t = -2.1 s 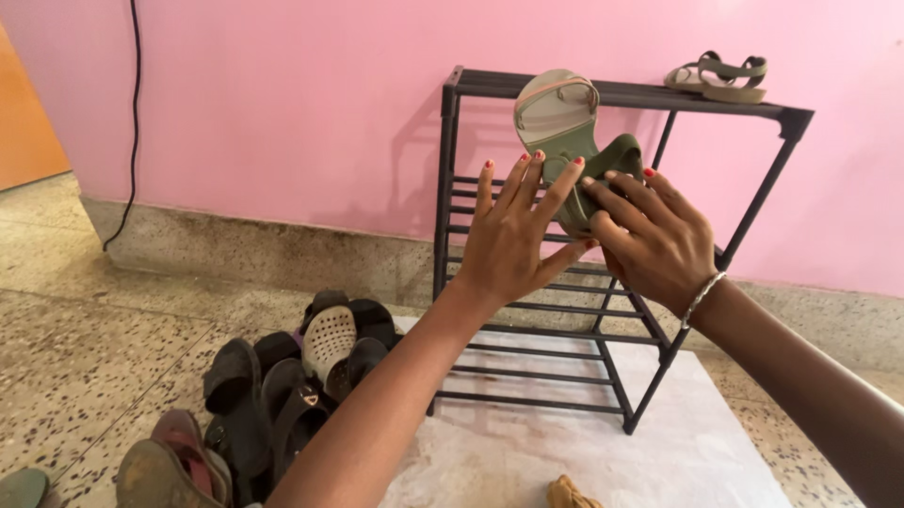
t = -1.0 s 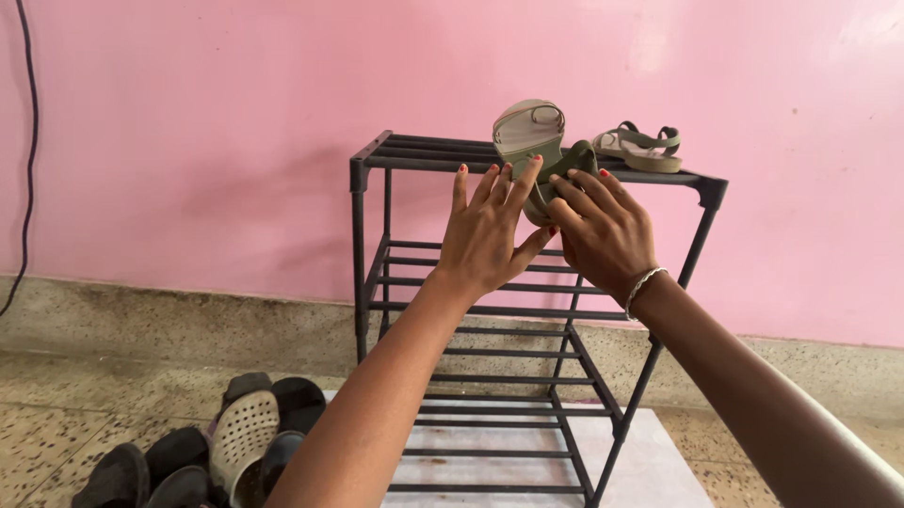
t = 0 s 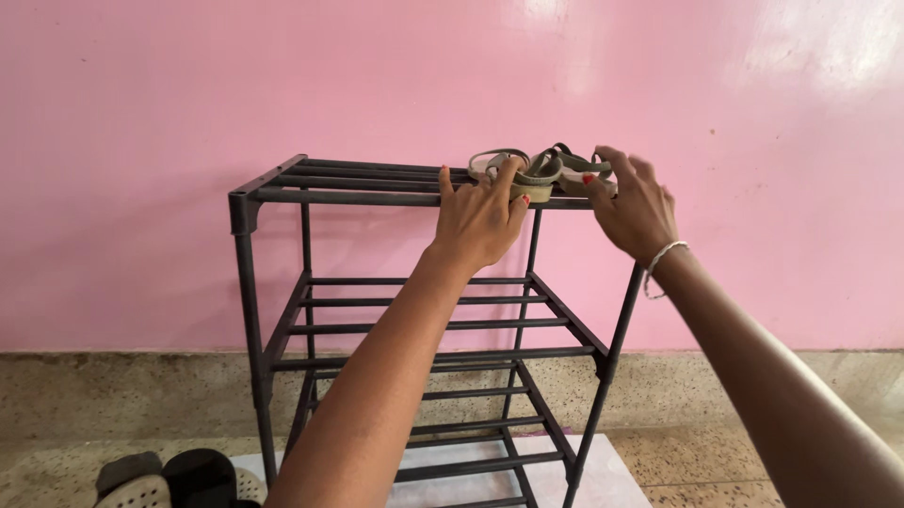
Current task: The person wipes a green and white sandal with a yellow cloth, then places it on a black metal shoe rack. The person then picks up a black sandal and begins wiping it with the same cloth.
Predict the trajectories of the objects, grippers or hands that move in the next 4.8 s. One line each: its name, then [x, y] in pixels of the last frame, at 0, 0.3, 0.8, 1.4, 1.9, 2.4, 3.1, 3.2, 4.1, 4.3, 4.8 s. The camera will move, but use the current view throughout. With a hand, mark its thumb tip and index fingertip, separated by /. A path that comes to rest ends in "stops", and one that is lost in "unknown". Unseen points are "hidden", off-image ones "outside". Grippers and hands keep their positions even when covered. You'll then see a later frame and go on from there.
left hand: [519, 201]/[515, 164] [538, 189]/[530, 152] [538, 184]/[532, 146] [536, 186]/[527, 151] [514, 257]/[506, 199] [458, 342]/[441, 290] [388, 464]/[368, 409] [375, 483]/[356, 427] outside outside outside
right hand: [590, 180]/[600, 149] [577, 185]/[597, 166] [581, 176]/[585, 160] [591, 183]/[593, 155] [541, 241]/[564, 198] [461, 331]/[473, 286] [395, 457]/[399, 405] [382, 476]/[387, 421] outside outside outside

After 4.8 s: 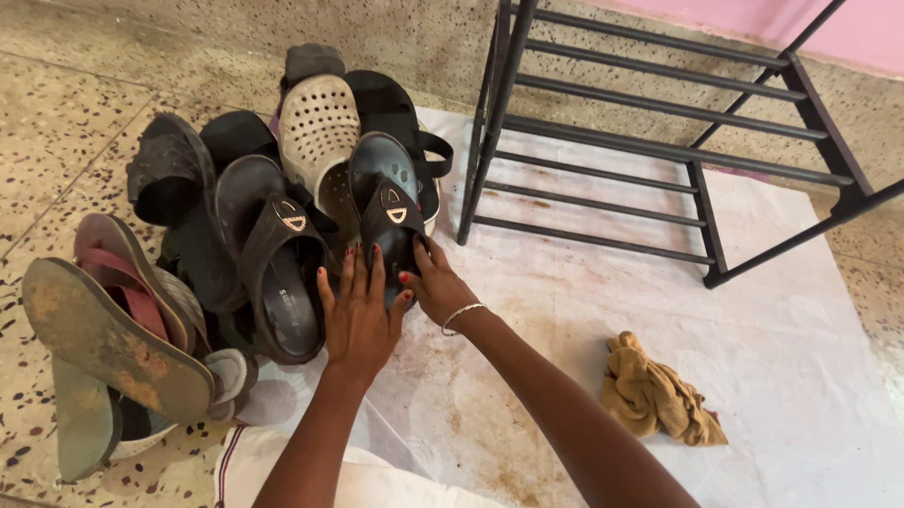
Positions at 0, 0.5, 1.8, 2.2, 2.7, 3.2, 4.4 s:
black sandal with gold emblem: [391, 214] [457, 274] [561, 373] [550, 363] [544, 354] [542, 361] [545, 354]
yellow cloth: [657, 394] [657, 394] [625, 376] [554, 337] [554, 362] [540, 337] [560, 388]
left hand: [407, 292]/[374, 248] [455, 331]/[439, 287] [525, 398]/[520, 354] [516, 398]/[513, 350] [515, 396]/[497, 349] [514, 394]/[497, 350] [519, 397]/[505, 347]
right hand: [401, 274]/[415, 233] [458, 313]/[483, 270] [629, 387]/[637, 349] [542, 351]/[561, 313] [544, 386]/[546, 347] [522, 345]/[535, 301] [578, 403]/[568, 377]

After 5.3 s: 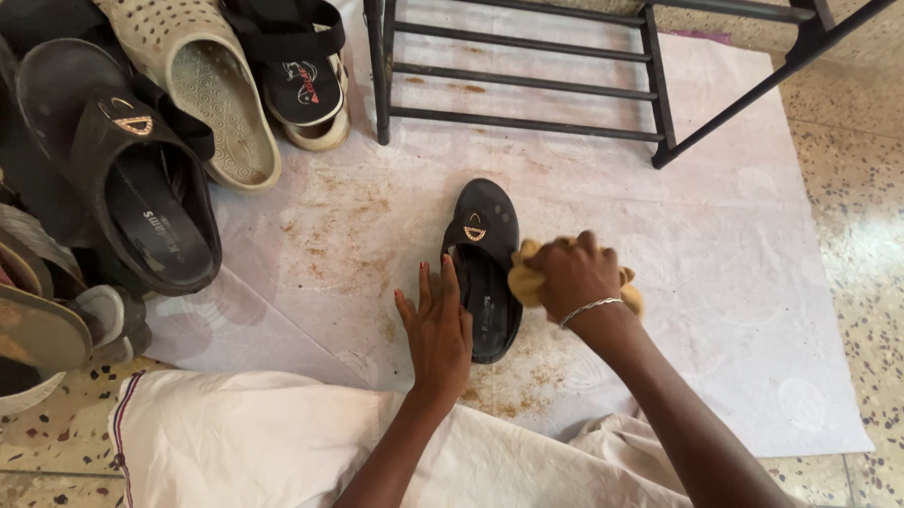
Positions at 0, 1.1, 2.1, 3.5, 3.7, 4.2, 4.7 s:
black sandal with gold emblem: [482, 268] [475, 261] [476, 246] [483, 247] [486, 247] stops
yellow cloth: [544, 275] [572, 279] [508, 246] [520, 218] [523, 263] [519, 197] [532, 263]
left hand: [463, 312]/[446, 261] [440, 276]/[425, 231] [479, 264]/[433, 217] [487, 272]/[446, 220] [485, 272]/[442, 222] [487, 267]/[446, 221] [504, 282]/[451, 224]
right hand: [539, 291]/[527, 269] [567, 268]/[573, 252] [510, 265]/[500, 239] [515, 230]/[504, 213] [520, 279]/[504, 256] [508, 193]/[495, 180] [509, 293]/[514, 259]

